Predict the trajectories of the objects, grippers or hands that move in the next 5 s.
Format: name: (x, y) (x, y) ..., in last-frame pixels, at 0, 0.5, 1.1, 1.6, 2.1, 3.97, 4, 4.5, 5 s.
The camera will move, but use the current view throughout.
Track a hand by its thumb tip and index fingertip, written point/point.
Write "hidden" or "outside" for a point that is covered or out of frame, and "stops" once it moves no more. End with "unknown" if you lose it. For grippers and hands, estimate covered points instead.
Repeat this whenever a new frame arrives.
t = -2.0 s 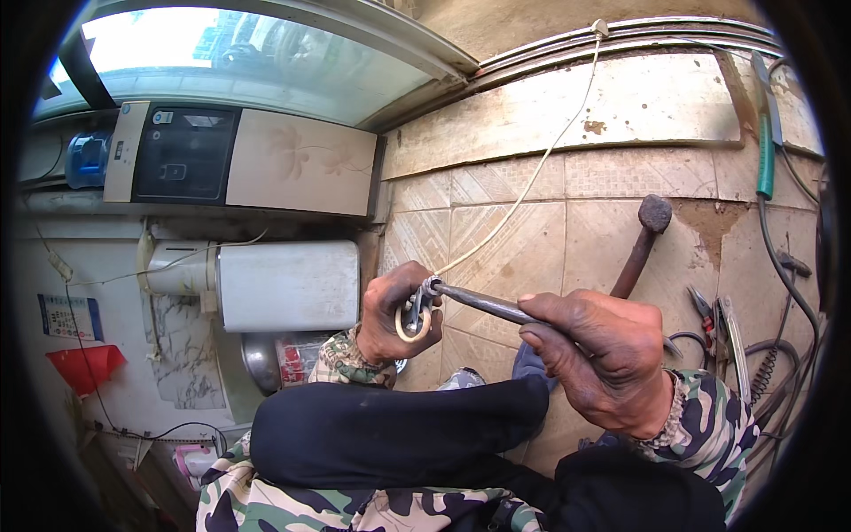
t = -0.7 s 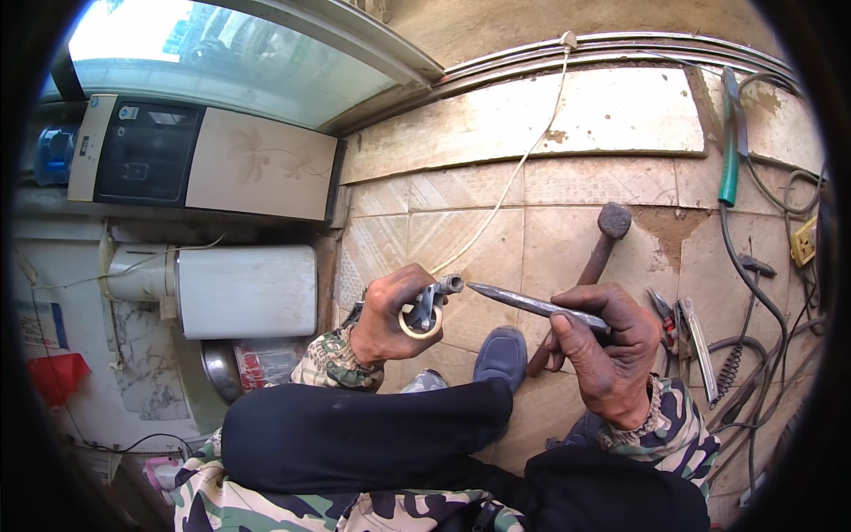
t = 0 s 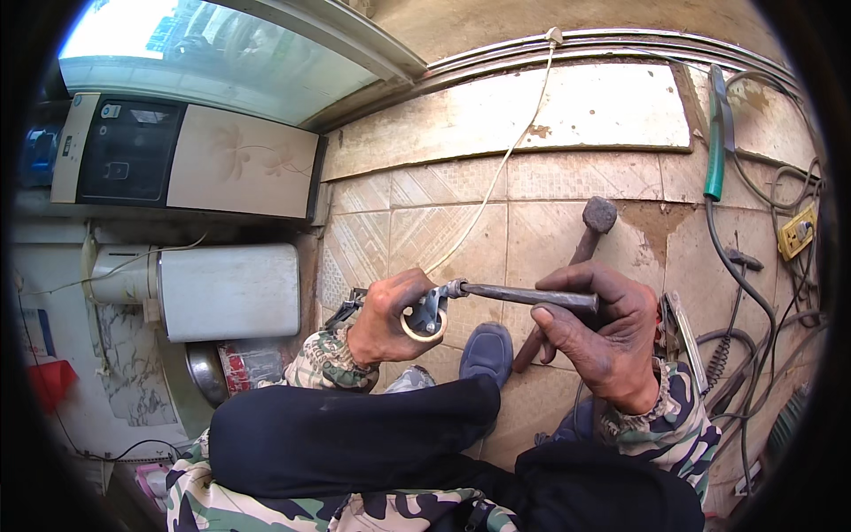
black swing-arm lamp with cream cord: (423, 315) (428, 316) (478, 261) (497, 251) (500, 250) (533, 245) stops
large pointed steel punch: (532, 297) (527, 276) (613, 205) (621, 204) (620, 203) (623, 196) stops
claw hammer: hidden hidden (599, 380) (599, 380) (599, 380) (712, 236) (711, 239) (709, 245) (699, 250)
left hand: (439, 316)/(435, 300) (441, 315)/(439, 302) (552, 262)/(549, 239) (554, 269)/(542, 236) (553, 269)/(538, 235) (637, 202)/(611, 208) (637, 203)/(611, 209) (636, 205)/(619, 204) (635, 206)/(618, 203)
right hand: (539, 308)/(542, 294) (529, 272)/(538, 278) (631, 189)/(634, 200) (636, 189)/(638, 198) (638, 176)/(634, 197) (698, 236)/(702, 240) (695, 238)/(701, 241) (692, 243)/(696, 246) (684, 242)/(684, 250)

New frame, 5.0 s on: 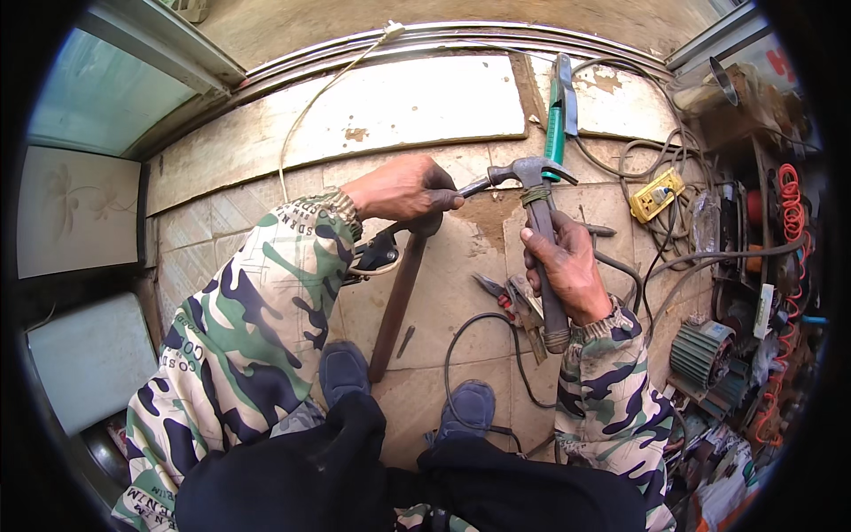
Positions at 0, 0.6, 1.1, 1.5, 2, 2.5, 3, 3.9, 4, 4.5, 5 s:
black swing-arm lamp with cream cord: (359, 262) (359, 262) (359, 262) (320, 273) (320, 270) (321, 269) (332, 281) (294, 319) (287, 319) (293, 307) (294, 307)
large pointed steel punch: (455, 196) (456, 197) (610, 92) stops
claw hammer: (543, 235) (543, 233) (550, 230) (496, 272) (478, 257) (551, 282) (513, 288) (460, 356) stops
left hand: (464, 202)/(446, 199) (466, 203)/(445, 198) (436, 170)/(426, 168) (340, 301)/(316, 242) (340, 283)/(320, 261) (334, 283)/(320, 264) (338, 292)/(326, 271) (301, 329)/(286, 313) (295, 328)/(282, 311) (298, 323)/(303, 306) (299, 325)/(301, 307)
right hand: (523, 231)/(525, 236) (524, 229)/(526, 232) (534, 232)/(539, 229) (484, 294)/(497, 279) (471, 284)/(483, 268) (507, 296)/(526, 275) (494, 312)/(508, 290) (443, 360)/(450, 364) stops

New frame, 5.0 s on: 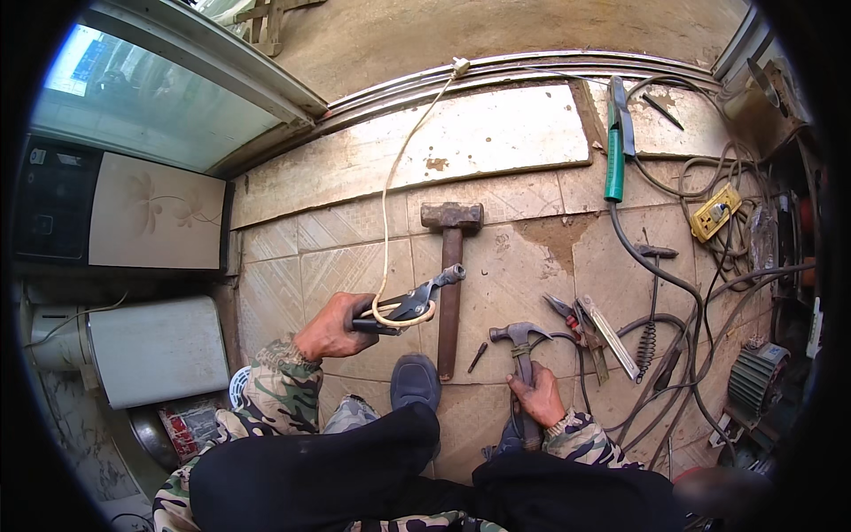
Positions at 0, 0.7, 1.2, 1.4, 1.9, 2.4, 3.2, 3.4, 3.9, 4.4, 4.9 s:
black swing-arm lamp with cream cord: (375, 317) (374, 325) (321, 339) (312, 341) (312, 324) (329, 289) (345, 273) (347, 276) (399, 344) stops
claw hammer: (525, 372) (525, 373) (525, 372) (524, 372) (526, 371) (524, 371) (524, 370) (523, 370) (524, 370) (531, 371) (553, 362)
left hand: (378, 334)/(381, 318) (379, 337)/(372, 320) (333, 361)/(326, 353) (324, 353)/(314, 349) (331, 360)/(315, 346) (337, 336)/(323, 333) (341, 312)/(332, 320) (344, 315)/(333, 321) (410, 362)/(400, 352) (405, 356)/(402, 347) (402, 354)/(400, 344)
right hand: (511, 377)/(518, 381) (510, 378)/(517, 383) (506, 376)/(513, 380) (507, 376)/(514, 380) (509, 375)/(516, 378) (509, 375)/(516, 378) (510, 375)/(516, 378) (509, 376)/(516, 378) (509, 376)/(516, 380) (515, 374)/(526, 373) (532, 372)/(549, 353)

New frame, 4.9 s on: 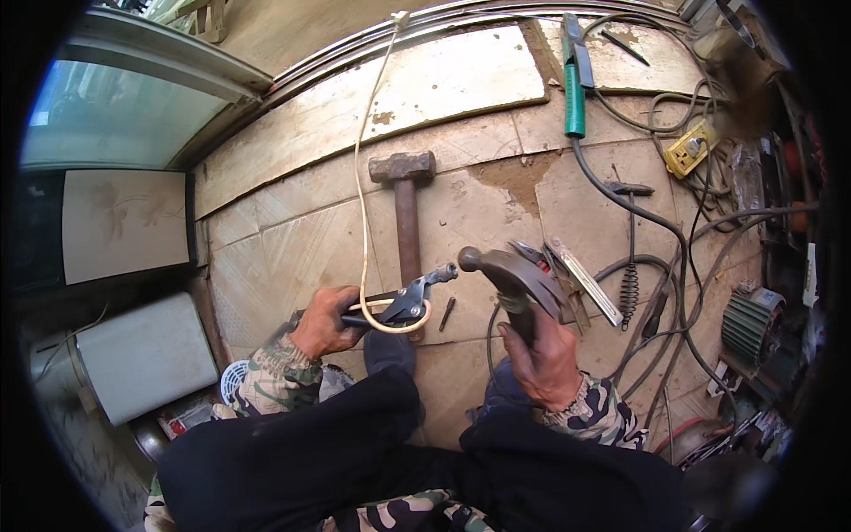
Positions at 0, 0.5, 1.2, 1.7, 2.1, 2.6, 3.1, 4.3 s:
black swing-arm lamp with cream cord: (364, 310) (375, 284) (374, 283) (373, 302) (373, 303) (372, 306) (352, 320) (286, 299)
claw hammer: (520, 313) (499, 348) (477, 333) stops
left hand: (368, 319)/(365, 308) (373, 290)/(363, 283) (366, 291)/(354, 283) (372, 308)/(356, 297) (369, 307)/(354, 300) (373, 311)/(356, 300) (354, 323)/(337, 317) (300, 351)/(290, 341)
right hand: (505, 326)/(520, 303) (490, 365)/(506, 358) (478, 316)/(480, 310) (481, 295)/(475, 293) (478, 299)/(474, 299) (473, 307)/(471, 306) (466, 305)/(462, 305) (454, 323)/(451, 322)

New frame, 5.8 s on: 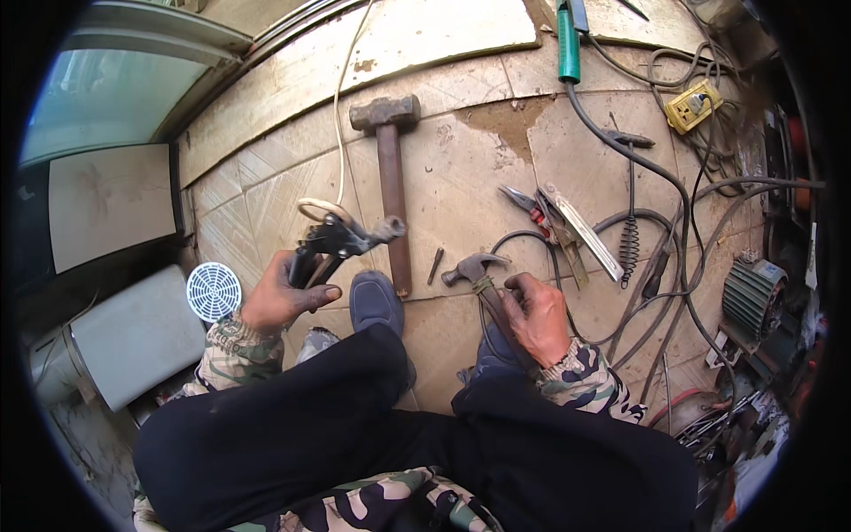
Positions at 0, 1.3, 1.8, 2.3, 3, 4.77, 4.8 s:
black swing-arm lamp with cream cord: (316, 259) (340, 277) (341, 273) (344, 274) (357, 270) (365, 276) (364, 275)
small thin metal rod: (435, 266) (456, 255) (455, 240) (454, 238) (488, 234) (470, 248) (469, 249)
left hand: (342, 292)/(326, 282) (364, 314)/(340, 282) (362, 307)/(349, 295) (367, 305)/(359, 289) (375, 301)/(370, 283) (385, 305)/(384, 281) (385, 305)/(383, 281)
right hand: (506, 294)/(512, 286) (488, 263)/(480, 243) (465, 250)/(458, 234) (461, 241)/(453, 227) (484, 254)/(489, 231) (487, 254)/(485, 241) (488, 253)/(486, 240)

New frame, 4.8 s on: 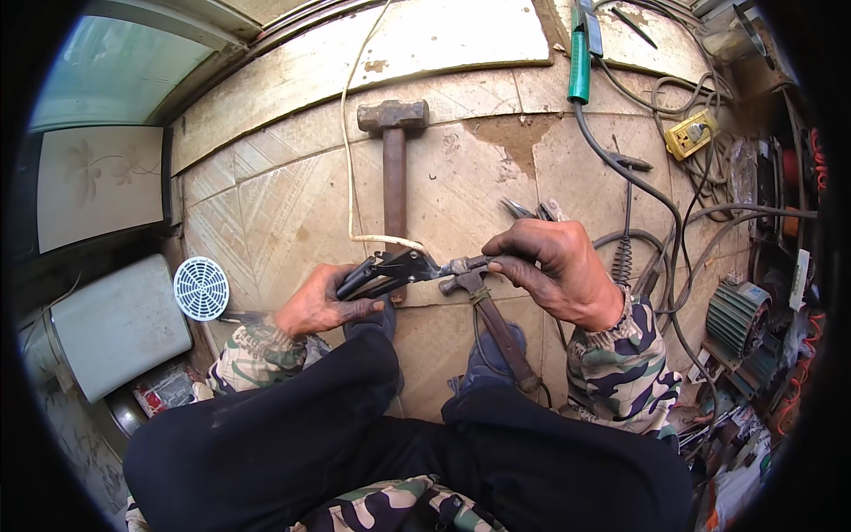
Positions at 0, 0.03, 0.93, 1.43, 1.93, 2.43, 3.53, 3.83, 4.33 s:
black swing-arm lamp with cream cord: (368, 279) (367, 278) (368, 284) (369, 282) (355, 217) (323, 175) (292, 232) stops
small thin metal rod: (484, 259) (483, 260) (488, 265) (495, 259) (536, 239) (536, 245) (482, 264) (477, 267) (469, 261)
left hand: (384, 310)/(381, 285) (383, 310)/(381, 285) (382, 314)/(382, 287) (384, 313)/(381, 286) (367, 245)/(345, 241) (334, 192)/(315, 188) (474, 279)/(482, 262) (469, 281)/(476, 263) (463, 272)/(468, 263)
right hand: (496, 265)/(494, 252) (497, 264)/(495, 252) (492, 272)/(490, 258) (494, 272)/(492, 257) (547, 230)/(524, 241) (538, 248)/(526, 242) (485, 279)/(479, 265) (474, 284)/(464, 268) (467, 290)/(455, 275)

